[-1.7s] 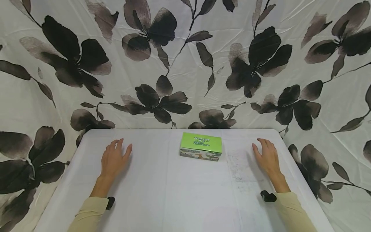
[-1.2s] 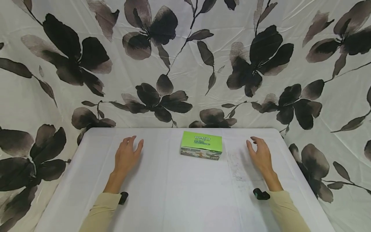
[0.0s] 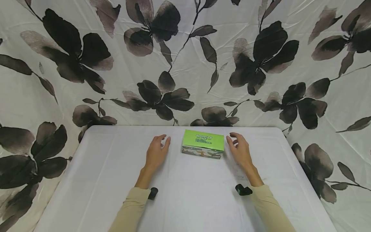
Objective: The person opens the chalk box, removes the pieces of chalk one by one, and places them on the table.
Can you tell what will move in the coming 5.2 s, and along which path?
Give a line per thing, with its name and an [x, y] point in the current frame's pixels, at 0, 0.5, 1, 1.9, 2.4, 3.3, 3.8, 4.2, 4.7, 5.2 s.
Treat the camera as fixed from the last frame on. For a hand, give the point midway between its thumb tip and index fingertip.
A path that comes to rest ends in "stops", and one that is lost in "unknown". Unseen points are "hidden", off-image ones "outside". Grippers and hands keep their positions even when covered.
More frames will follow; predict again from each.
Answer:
green chalk box: [203, 144] [203, 144] [200, 145] [193, 148] [190, 152] [188, 160] stops
left hand: [163, 136] [172, 138] [173, 138] [170, 140] [167, 144] [164, 152] [168, 157] stops
right hand: [223, 135] [216, 136] [212, 137] [205, 138] [203, 142] [201, 149] [194, 152] [185, 158] stops

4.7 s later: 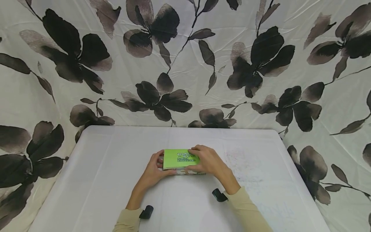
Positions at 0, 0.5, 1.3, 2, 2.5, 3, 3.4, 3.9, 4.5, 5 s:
left hand: [166, 159] [165, 159] [166, 160] [165, 161] [165, 161] [165, 161] [165, 158] [165, 160] [163, 162] [158, 164]
right hand: [182, 159] [182, 157] [200, 149] [202, 145] [199, 143] [200, 146] [201, 147] [198, 157] [198, 161] [206, 162]

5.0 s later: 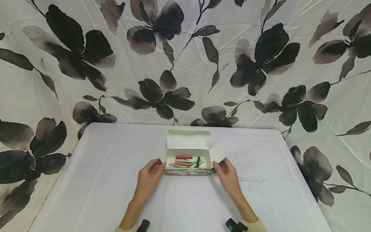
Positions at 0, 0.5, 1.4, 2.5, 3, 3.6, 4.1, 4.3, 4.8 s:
left hand: [160, 162] [159, 165] [163, 167] [163, 152] stops
right hand: [208, 160] [207, 166] [204, 169] [197, 165] [190, 155] [182, 159] stops

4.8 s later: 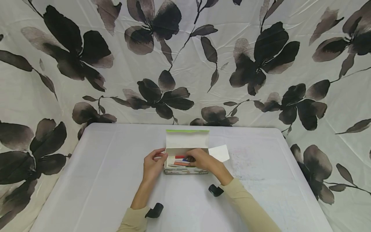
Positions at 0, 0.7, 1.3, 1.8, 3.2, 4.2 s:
white chalk stick: [185, 160] [188, 154] [210, 141] [228, 135] [237, 156] [237, 157]
right hand: [181, 161] [187, 155] [208, 144] [225, 139] [235, 158] [224, 138]

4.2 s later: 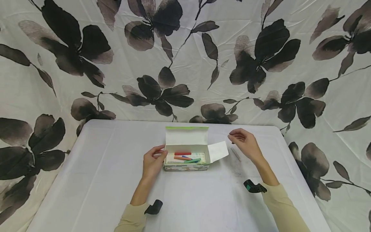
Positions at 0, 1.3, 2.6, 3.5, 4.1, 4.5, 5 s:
orange chalk stick: [182, 158] [182, 158] [183, 161] [187, 158] [204, 143] [221, 136] [237, 138]
right hand: [223, 135] [181, 155] [182, 160] [185, 159] [202, 146] [218, 140] [232, 141]

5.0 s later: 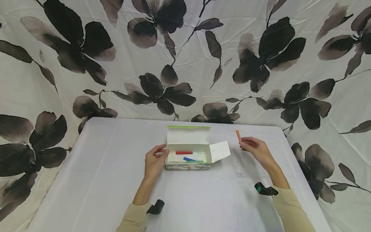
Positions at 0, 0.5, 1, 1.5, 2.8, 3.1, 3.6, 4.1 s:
orange chalk stick: [239, 137] [244, 147] [241, 151] stops
right hand: [234, 141] [239, 149] [237, 153] [238, 144] [194, 147] [189, 152] [185, 158] [185, 160]

